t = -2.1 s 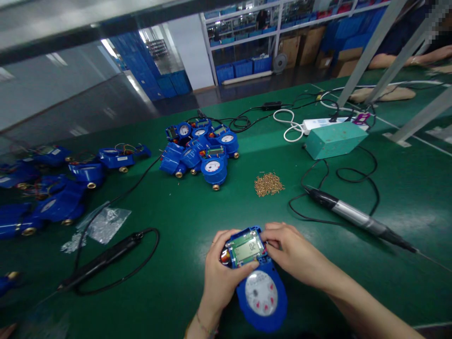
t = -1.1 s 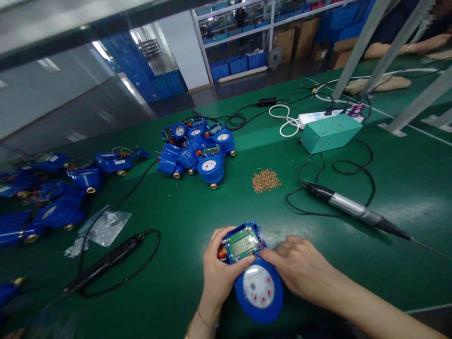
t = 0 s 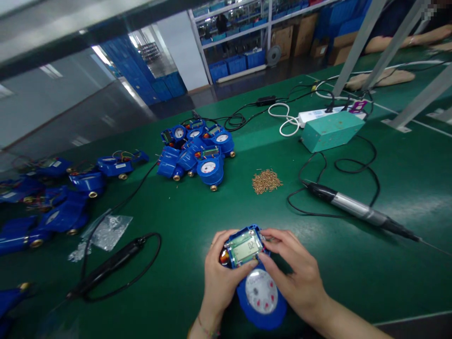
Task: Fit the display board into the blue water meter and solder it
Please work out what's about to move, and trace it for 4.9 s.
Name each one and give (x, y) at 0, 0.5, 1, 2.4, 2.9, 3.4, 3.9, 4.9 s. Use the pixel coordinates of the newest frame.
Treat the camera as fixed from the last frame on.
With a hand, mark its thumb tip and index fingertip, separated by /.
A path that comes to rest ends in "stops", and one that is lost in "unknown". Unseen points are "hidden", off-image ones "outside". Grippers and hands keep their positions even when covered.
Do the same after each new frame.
blue water meter with display board: (255, 273) (256, 281) stops
left hand: (256, 259)/(239, 235) (261, 275)/(245, 234) (256, 276)/(244, 236) (259, 268)/(242, 233) (250, 261)/(242, 240) (253, 264)/(238, 238) (240, 286)/(230, 238) (256, 280)/(245, 241)
right hand: (264, 253)/(261, 247) (269, 257)/(260, 246) (270, 249)/(261, 229) (259, 257)/(260, 228) (260, 263)/(252, 233) (257, 266)/(245, 239) (264, 262)/(253, 234) (262, 266)/(252, 236)

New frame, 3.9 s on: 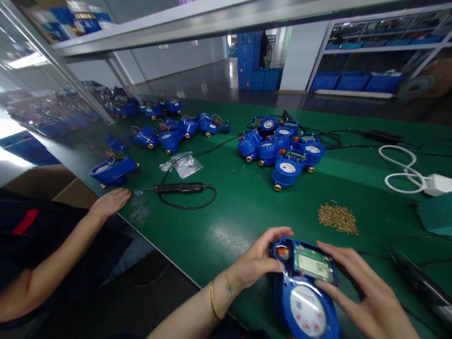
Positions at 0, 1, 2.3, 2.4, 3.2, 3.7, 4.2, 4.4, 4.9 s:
blue water meter with display board: (307, 287) (307, 287) (308, 286) (309, 284) (306, 277) (309, 278) (309, 278) stops
left hand: (292, 274)/(291, 232) (305, 283)/(307, 245) (312, 280)/(310, 243) (312, 278)/(310, 243) (302, 267)/(300, 239) (304, 267)/(304, 239) (304, 269)/(304, 239) (305, 269)/(305, 240) (310, 271)/(306, 240)
right hand: (319, 277)/(318, 246) (317, 278)/(318, 247) (322, 275)/(320, 245) (324, 277)/(325, 245) (351, 276)/(343, 270) (344, 278)/(335, 268) (347, 282)/(337, 270) (345, 279)/(329, 268) (351, 291)/(335, 268)

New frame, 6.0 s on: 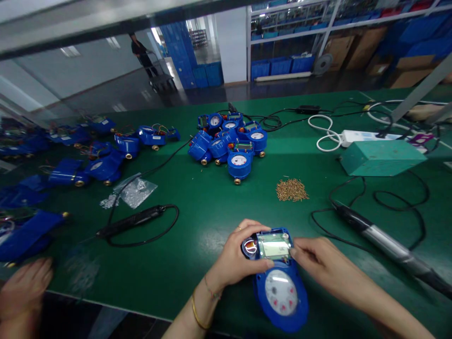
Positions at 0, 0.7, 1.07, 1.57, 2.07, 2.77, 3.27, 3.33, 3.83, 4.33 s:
blue water meter with display board: (278, 274) (276, 275) (275, 280) (275, 283) (275, 287) (273, 282) (277, 285) (277, 285) (278, 285) (276, 276)
silver and black electric screwdriver: (390, 247) (390, 247) (390, 247) (390, 247) (390, 247) (390, 247) (390, 247) (390, 247) (390, 247) (379, 238)
small brass screw: hidden hidden hidden hidden (287, 214) (262, 245) hidden hidden hidden hidden
left hand: (278, 269)/(272, 233) (274, 273)/(269, 234) (275, 283)/(271, 240) (278, 290)/(273, 243) (281, 292)/(274, 242) (279, 292)/(265, 244) unknown
right hand: (287, 247)/(299, 268) (287, 258)/(308, 263) (289, 247)/(297, 245) (292, 202)/(293, 205) (282, 211)/(289, 214) (258, 247)/(269, 249) (262, 242)/(269, 248) (263, 241)/(269, 248) (260, 245)/(263, 242) (380, 251)/(401, 278)

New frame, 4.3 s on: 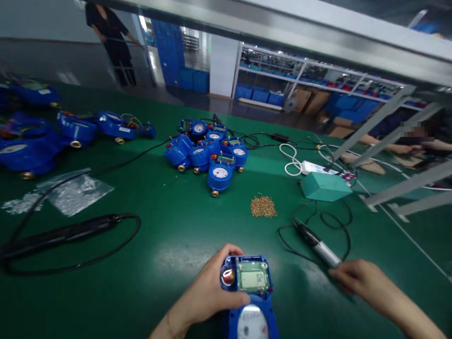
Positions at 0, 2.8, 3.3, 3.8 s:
blue water meter with display board: (251, 301) (248, 313) (248, 314) (250, 306)
silver and black electric screwdriver: (327, 255) hidden (270, 253) (327, 211)
left hand: (249, 308)/(243, 261) (256, 319)/(247, 270) (256, 322)/(247, 268) (253, 328)/(244, 266)

